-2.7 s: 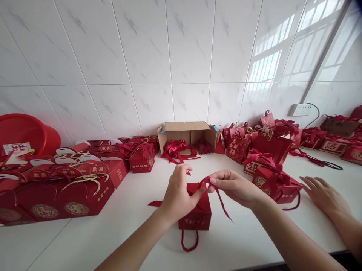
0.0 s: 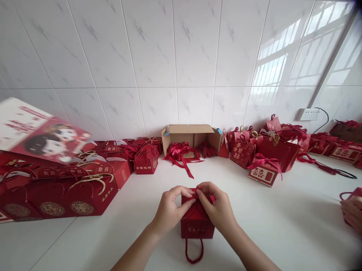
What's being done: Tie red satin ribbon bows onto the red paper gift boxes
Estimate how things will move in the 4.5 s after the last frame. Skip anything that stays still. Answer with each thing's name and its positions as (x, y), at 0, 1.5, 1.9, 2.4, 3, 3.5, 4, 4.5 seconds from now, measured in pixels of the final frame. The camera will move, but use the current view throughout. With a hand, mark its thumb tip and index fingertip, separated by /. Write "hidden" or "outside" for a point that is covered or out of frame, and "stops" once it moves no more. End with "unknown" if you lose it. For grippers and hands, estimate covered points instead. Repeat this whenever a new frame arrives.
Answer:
red gift box with rope handle: (197, 218) (197, 228) (197, 229) (197, 229) (198, 227) stops
red satin ribbon: (195, 195) (200, 204) (199, 208) (196, 209) (198, 209) (198, 205) stops
left hand: (193, 199)/(191, 201) (193, 198)/(196, 201) (192, 200)/(195, 204) (188, 201)/(193, 205) (192, 205)/(193, 208) (194, 201)/(189, 203) (201, 203)/(193, 202) (201, 196)/(188, 199)
right hand: (198, 190)/(198, 192) (205, 208)/(198, 202) (201, 192)/(201, 187) (206, 201)/(192, 208) (205, 206)/(190, 215) (206, 197)/(198, 196) (204, 195)/(199, 192) (204, 196)/(207, 200)

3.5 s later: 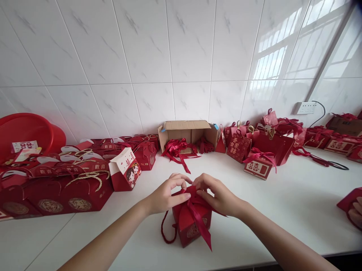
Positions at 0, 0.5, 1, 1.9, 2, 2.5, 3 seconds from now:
left hand: (189, 194)/(183, 197) (195, 197)/(187, 196) (195, 190)/(182, 193) (194, 190)/(179, 193) (196, 192)/(179, 194) (197, 198)/(185, 195) (197, 200)/(185, 199)
right hand: (200, 191)/(192, 190) (198, 189)/(194, 186) (198, 190)/(202, 194) (201, 187)/(205, 191) (201, 187)/(205, 191) (203, 187)/(208, 192) (204, 185)/(208, 191)

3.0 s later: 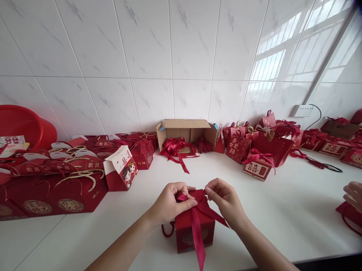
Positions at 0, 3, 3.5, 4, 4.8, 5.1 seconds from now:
red gift box with rope handle: (195, 224) (257, 162) (274, 159) stops
red satin ribbon: (196, 202) (260, 154) (276, 152) stops
red and cream gift box with cartoon couple: (120, 169) (120, 169) (120, 169) (120, 169) (174, 182) (227, 149)
left hand: (198, 202)/(185, 201) (178, 179)/(182, 184) (179, 179)/(184, 184) (131, 160)/(109, 150) (164, 179)/(163, 171) (165, 184)/(163, 176)
right hand: (205, 186)/(209, 193) (252, 169)/(268, 157) (260, 161)/(291, 157) (229, 170)/(243, 153) (181, 190)/(180, 169) (217, 159)/(229, 151)

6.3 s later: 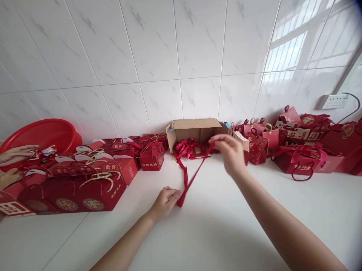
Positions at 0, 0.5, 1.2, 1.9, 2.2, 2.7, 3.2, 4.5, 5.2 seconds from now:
red satin ribbon: (189, 183) (238, 187) (209, 175) (224, 183) (224, 182) (224, 182) (203, 167) (206, 182) (209, 181)
red gift box with rope handle: (152, 157) (155, 155) (173, 162) (188, 179) (188, 179) (187, 178) (187, 178) (194, 181) (194, 180)
left hand: (181, 191)/(177, 206) (153, 149)/(143, 147) (169, 151)/(167, 150) (186, 177)/(189, 164) (189, 172)/(192, 170) (189, 164)/(190, 168) (181, 176)/(174, 177) (181, 167)/(185, 162) (185, 166)/(189, 165)
right hand: (217, 144)/(214, 142) (267, 123)/(275, 111) (206, 141)/(207, 137) (201, 170)/(202, 169) (199, 171)/(198, 168) (193, 168)/(188, 158) (220, 135)/(220, 131) (193, 168)/(198, 163) (191, 168)/(196, 164)

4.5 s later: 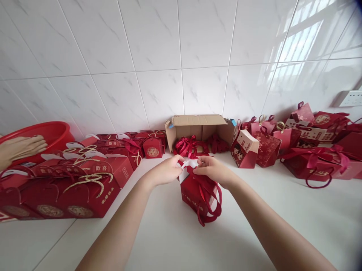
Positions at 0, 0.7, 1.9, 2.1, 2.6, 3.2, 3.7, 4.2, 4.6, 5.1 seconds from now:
red satin ribbon: (214, 196) (217, 195) (222, 206) (223, 195) (222, 188) (220, 201) (219, 205) (219, 201) (218, 206) (216, 202)
red gift box with rope handle: (198, 193) (198, 193) (202, 216) (204, 220) (207, 219) (205, 229) (204, 233) (204, 232) (205, 232) (202, 231)
left hand: (181, 171)/(186, 165) (187, 171)/(190, 168) (188, 197)/(177, 206) (169, 208)/(155, 219) (189, 242)/(188, 225) (169, 204)/(170, 201) (165, 202)/(168, 201) (166, 203)/(171, 199) (167, 207)/(170, 202) (167, 206)/(170, 201)
right hand: (196, 174)/(201, 167) (193, 173)/(200, 169) (217, 195)/(220, 199) (229, 197)/(232, 200) (247, 171)/(238, 177) (224, 211)/(212, 200) (231, 203)/(226, 185) (232, 194)/(238, 205) (232, 187)/(231, 201) (227, 198)/(227, 195)

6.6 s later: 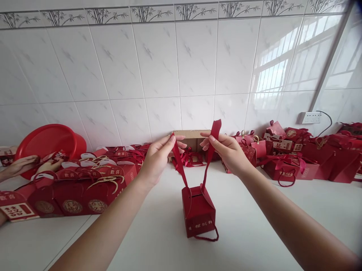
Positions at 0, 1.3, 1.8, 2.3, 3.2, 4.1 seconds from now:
red satin ribbon: (209, 158) (205, 159) (203, 157) (190, 153) (188, 166) (190, 198)
red gift box with rope handle: (199, 212) (191, 212) stops
left hand: (176, 137)/(184, 137) (178, 128)/(176, 130) (176, 128)/(173, 128) (196, 144)/(190, 141) (183, 163)/(185, 157) (138, 205)/(141, 198)
right hand: (211, 136)/(200, 134) (207, 141)/(203, 143) (205, 137)/(203, 141) (194, 147)/(192, 151) (196, 163)/(191, 168) (244, 201)/(246, 208)

